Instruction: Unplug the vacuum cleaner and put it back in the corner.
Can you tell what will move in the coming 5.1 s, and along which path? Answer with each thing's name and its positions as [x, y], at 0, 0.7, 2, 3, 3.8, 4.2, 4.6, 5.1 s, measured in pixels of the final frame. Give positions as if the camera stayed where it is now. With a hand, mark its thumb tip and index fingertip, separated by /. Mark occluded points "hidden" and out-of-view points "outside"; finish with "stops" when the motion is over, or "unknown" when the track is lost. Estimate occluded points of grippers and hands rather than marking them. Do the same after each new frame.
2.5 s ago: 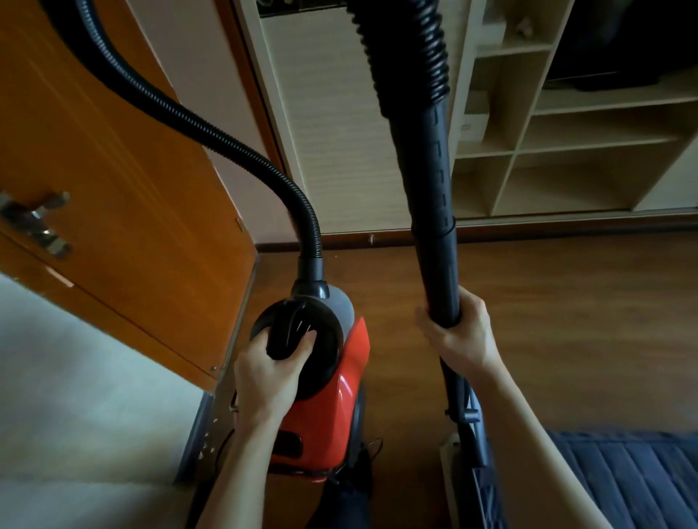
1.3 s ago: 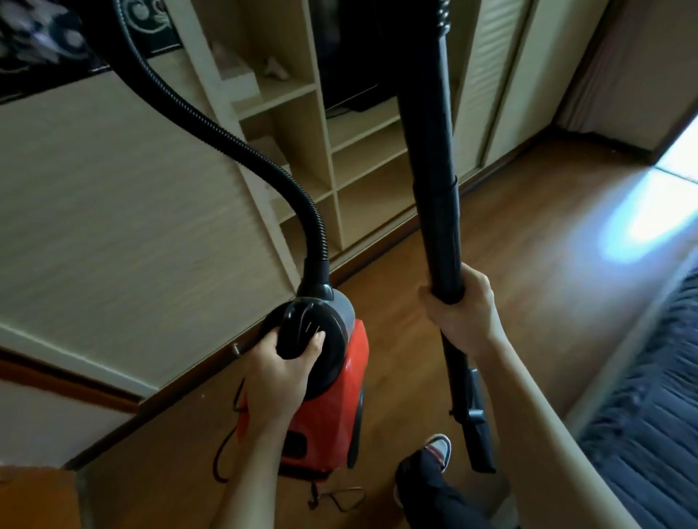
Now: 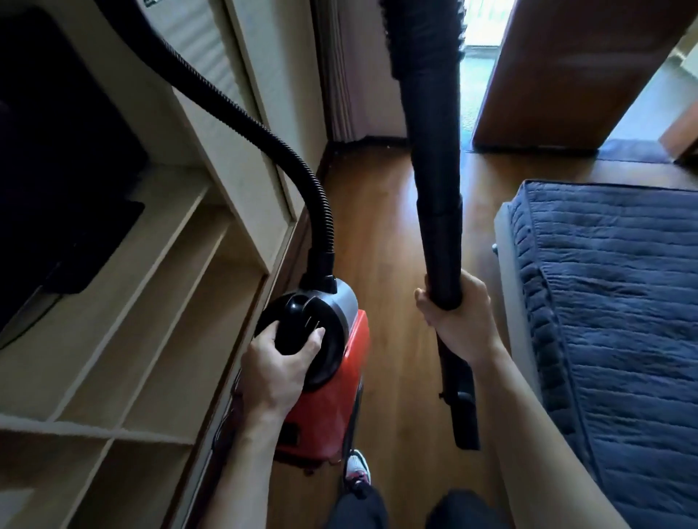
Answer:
red canister vacuum cleaner with black hose and wand: [316, 376] [381, 202] [461, 36] outside outside outside outside outside
left hand: [320, 330]/[313, 337] [385, 176]/[380, 181] [463, 25]/[455, 31] outside outside outside outside outside
right hand: [420, 298]/[436, 301] [456, 172]/[465, 170] [505, 18]/[510, 15] outside outside outside outside outside

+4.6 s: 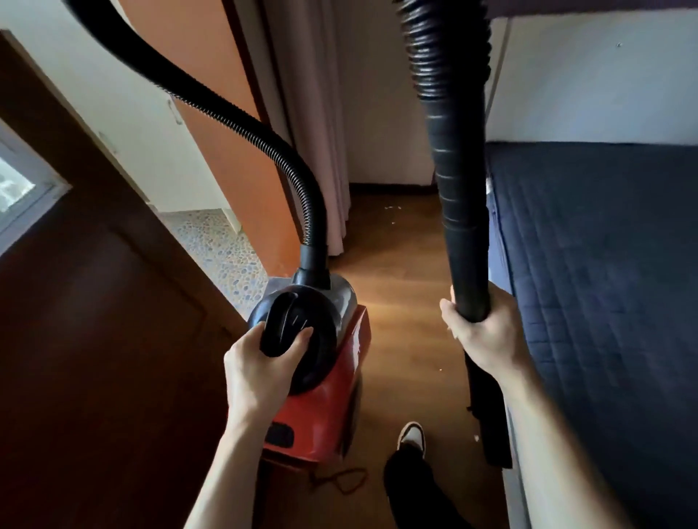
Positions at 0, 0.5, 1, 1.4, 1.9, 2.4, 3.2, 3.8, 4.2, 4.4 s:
red canister vacuum cleaner with black hose and wand: [314, 376] [392, 210] [389, 153] [381, 103] [393, 82] [415, 63] [398, 101] [390, 165] [394, 190] [397, 193]
left hand: [305, 328]/[289, 350] [379, 187]/[373, 197] [384, 130]/[375, 138] [380, 93]/[373, 96] [389, 75]/[383, 77] [405, 62]/[398, 63] [396, 105]/[387, 106] [389, 173]/[386, 171] [394, 192]/[391, 193] [397, 195]/[393, 197]
right hand: [444, 301]/[457, 313] [473, 177]/[483, 180] [462, 131]/[468, 141] [444, 77]/[450, 77] [446, 70]/[452, 58] [451, 46]/[458, 34] [424, 67]/[430, 71] [392, 118]/[397, 112] [399, 121]/[404, 117] [396, 129]/[400, 126]

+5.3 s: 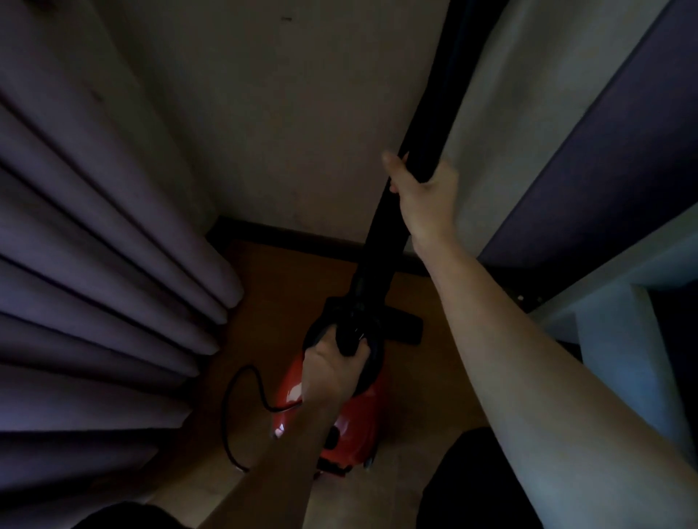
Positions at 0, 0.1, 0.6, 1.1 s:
right hand: [385, 156]/[395, 168] [383, 171]/[392, 186] [379, 179]/[390, 193] [378, 184]/[388, 194]

